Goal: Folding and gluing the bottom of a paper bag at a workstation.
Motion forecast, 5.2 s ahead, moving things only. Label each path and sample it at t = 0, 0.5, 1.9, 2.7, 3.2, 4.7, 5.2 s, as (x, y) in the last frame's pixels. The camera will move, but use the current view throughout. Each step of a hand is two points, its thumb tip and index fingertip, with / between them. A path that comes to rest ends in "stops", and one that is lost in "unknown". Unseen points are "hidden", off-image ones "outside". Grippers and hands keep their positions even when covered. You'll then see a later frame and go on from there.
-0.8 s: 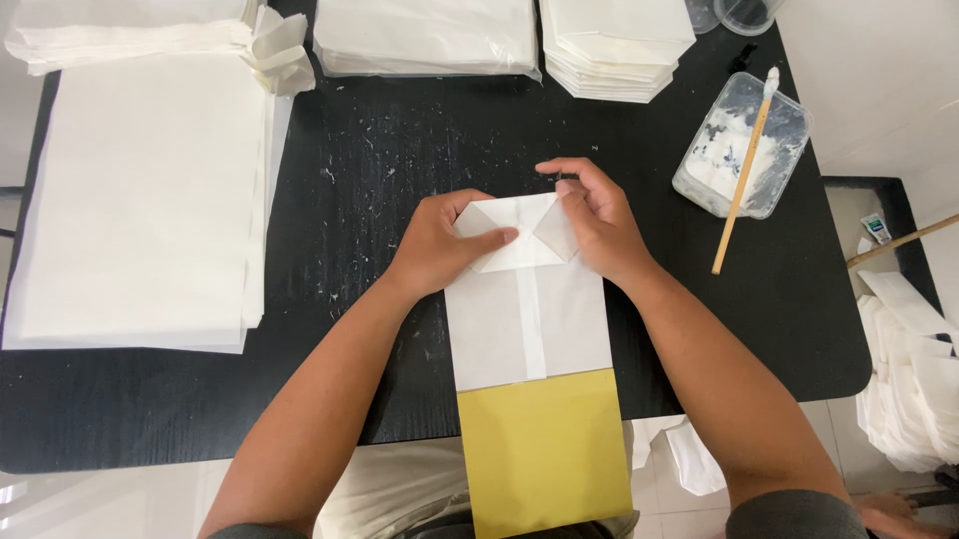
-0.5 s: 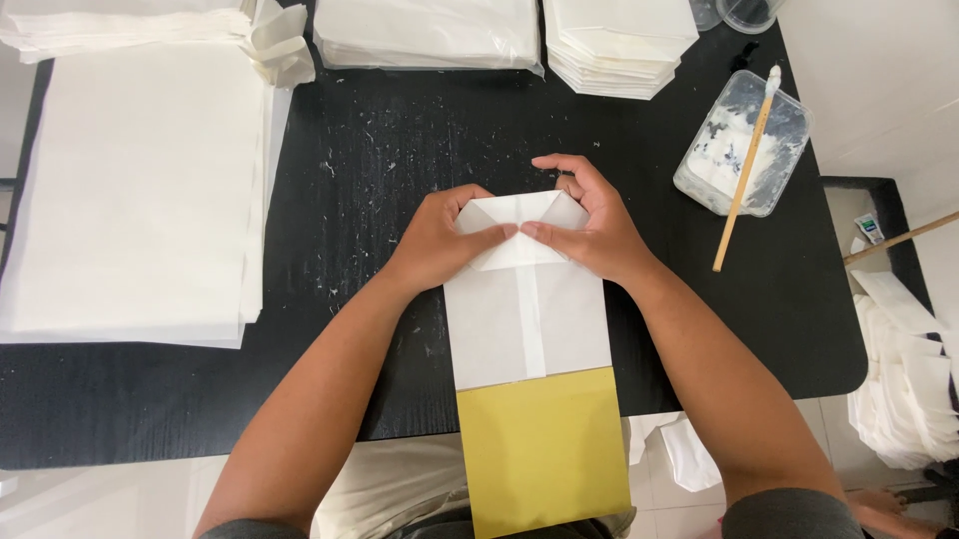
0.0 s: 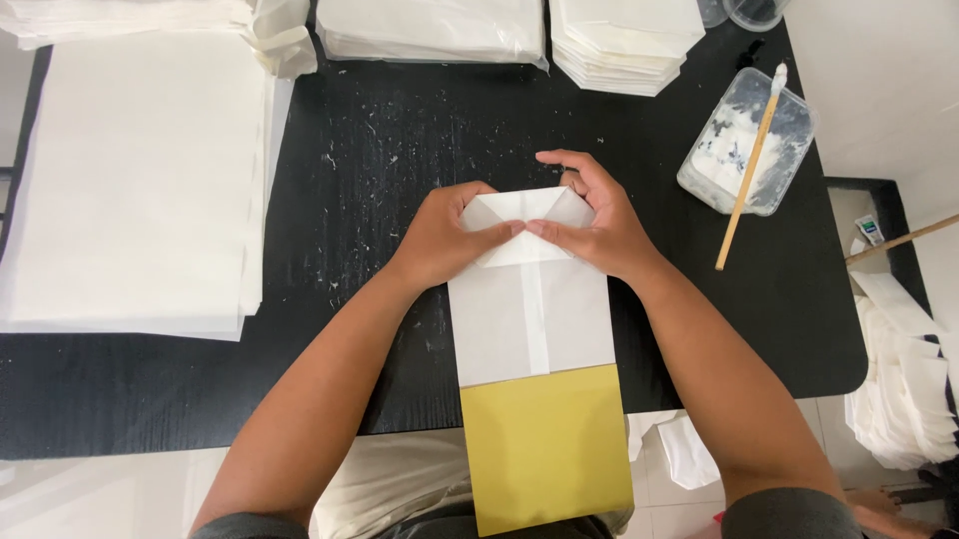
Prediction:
white paper bag: (532, 290) (534, 291) (534, 284) (536, 300) (574, 107) outside outside
yellow cardboard template: (545, 439) (547, 439) (546, 434) (534, 452) (352, 114) (222, 114) (299, 109)
left hand: (519, 224)/(513, 213) (506, 216)/(511, 213) (495, 239)/(508, 167) (499, 209)/(509, 192) (503, 248)/(472, 179) (205, 142)/(231, 117) (313, 150)/(327, 113)
right hand: (537, 225)/(543, 159) (569, 190)/(550, 160) (575, 174)/(562, 150) (546, 220)/(540, 193) (663, 133)/(668, 121) (847, 26)/outside (636, 33)/(650, 15)

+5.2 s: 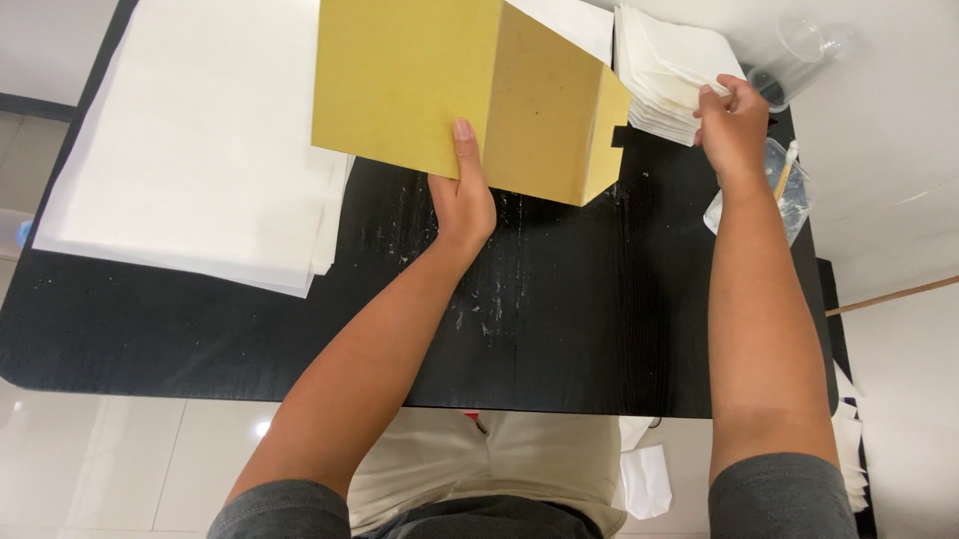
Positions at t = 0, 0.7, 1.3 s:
white paper bag: (677, 54) (674, 54) (680, 81)
yellow cardboard template: (450, 90) (476, 90) (476, 100)
left hand: (462, 127)/(462, 99) (490, 127)/(486, 96) (488, 131)/(471, 103)
right hand: (709, 90)/(717, 79) (671, 92)/(660, 78) (670, 107)/(671, 87)

